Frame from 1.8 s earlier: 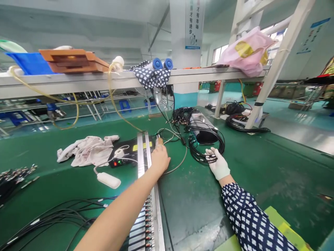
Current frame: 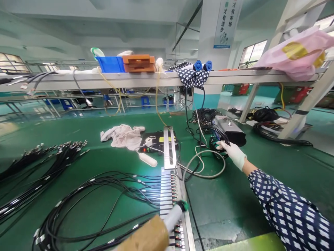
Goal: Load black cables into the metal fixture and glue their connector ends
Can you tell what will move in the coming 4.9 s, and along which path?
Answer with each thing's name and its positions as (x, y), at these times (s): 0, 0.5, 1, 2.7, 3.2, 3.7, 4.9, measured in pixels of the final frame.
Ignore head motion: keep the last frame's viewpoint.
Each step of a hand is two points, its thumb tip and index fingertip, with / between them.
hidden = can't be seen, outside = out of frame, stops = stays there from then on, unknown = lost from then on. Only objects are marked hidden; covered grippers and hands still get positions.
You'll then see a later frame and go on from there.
coiled black cable bundle: (217, 138) (203, 138) stops
tape-wrapped cardboard sleeve: hidden hidden (256, 186) (200, 164) (191, 150) (206, 156) (206, 156)
black UV glue syringe: hidden hidden (321, 149) hidden hidden (239, 174) (173, 147)
right hand: (220, 141)/(218, 143) (210, 133)/(212, 132) (312, 176)/(250, 154) unknown

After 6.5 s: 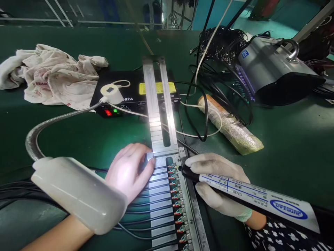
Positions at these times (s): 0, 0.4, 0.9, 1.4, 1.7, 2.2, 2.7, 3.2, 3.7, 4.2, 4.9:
black UV glue syringe: (253, 197) (250, 194) (261, 208) (259, 204) (262, 206) (261, 204) (263, 206) (274, 214) (267, 216) (263, 215) (265, 216)
right hand: (198, 180)/(191, 173) (195, 180)/(190, 170) (204, 189)/(196, 181) (202, 188)/(195, 179) (204, 189)/(196, 181) (203, 187)/(194, 179) (206, 187)/(196, 178) (214, 197)/(204, 184) (205, 194)/(195, 184) (205, 197)/(197, 187) (205, 197)/(197, 187)

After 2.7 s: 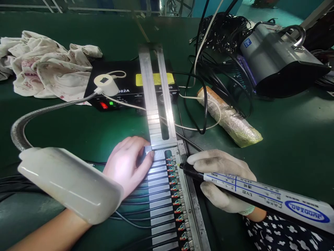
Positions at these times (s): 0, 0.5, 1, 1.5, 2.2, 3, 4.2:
black UV glue syringe: (261, 195) (273, 202) (265, 204) (261, 203) (263, 205) (275, 227) (270, 219)
right hand: (204, 178)/(194, 170) (212, 188)/(202, 175) (203, 185)/(193, 175) (203, 188)/(195, 178) (203, 188)/(195, 178) (209, 200)/(201, 190) (207, 197)/(199, 185)

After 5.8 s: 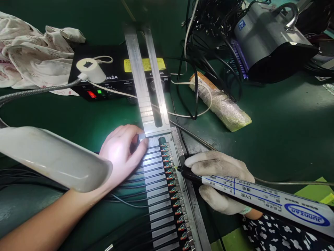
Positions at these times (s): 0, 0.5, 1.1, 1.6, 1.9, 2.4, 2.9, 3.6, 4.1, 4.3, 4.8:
black UV glue syringe: (259, 199) (259, 198) (257, 199) (277, 207) (267, 215) (264, 213) (266, 215) (265, 213) (262, 210) (282, 225) (270, 226)
right hand: (202, 182)/(194, 172) (201, 183)/(192, 173) (199, 184)/(193, 173) (215, 188)/(206, 175) (206, 195)/(197, 183) (204, 193)/(195, 179) (206, 197)/(199, 184) (203, 195)/(197, 180) (202, 191)/(195, 177) (214, 200)/(205, 187) (207, 203)/(200, 188)

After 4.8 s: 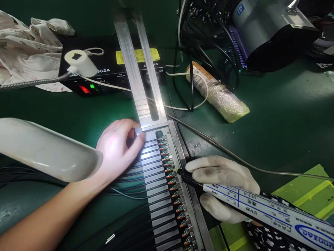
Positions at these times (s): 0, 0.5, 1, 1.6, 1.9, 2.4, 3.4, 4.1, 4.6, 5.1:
black UV glue syringe: (264, 209) (263, 209) (264, 209) (281, 224) (270, 224) (269, 222) (267, 218) (277, 237) (275, 235) (275, 233)
right hand: (203, 191)/(195, 177) (205, 195)/(196, 179) (205, 193)/(196, 179) (213, 197)/(205, 189) (211, 201)/(199, 189) (209, 202)/(199, 190) (208, 200)/(198, 186) (214, 208)/(202, 199) (214, 208)/(204, 199) (215, 206)/(201, 198)

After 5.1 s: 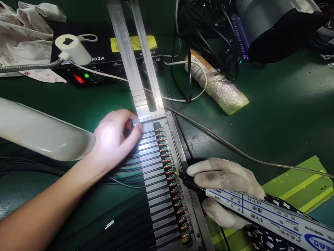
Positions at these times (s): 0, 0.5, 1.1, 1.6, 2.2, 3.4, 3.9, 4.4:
black UV glue syringe: (267, 213) (274, 221) (273, 227) (275, 230) (272, 225) (283, 242) (284, 243) (281, 239)
right hand: (210, 191)/(197, 184) (213, 194)/(202, 190) (214, 199)/(200, 192) (214, 205)/(201, 198) (212, 203)/(201, 193) (219, 214)/(210, 203) (220, 213)/(209, 206) (218, 211)/(204, 201)

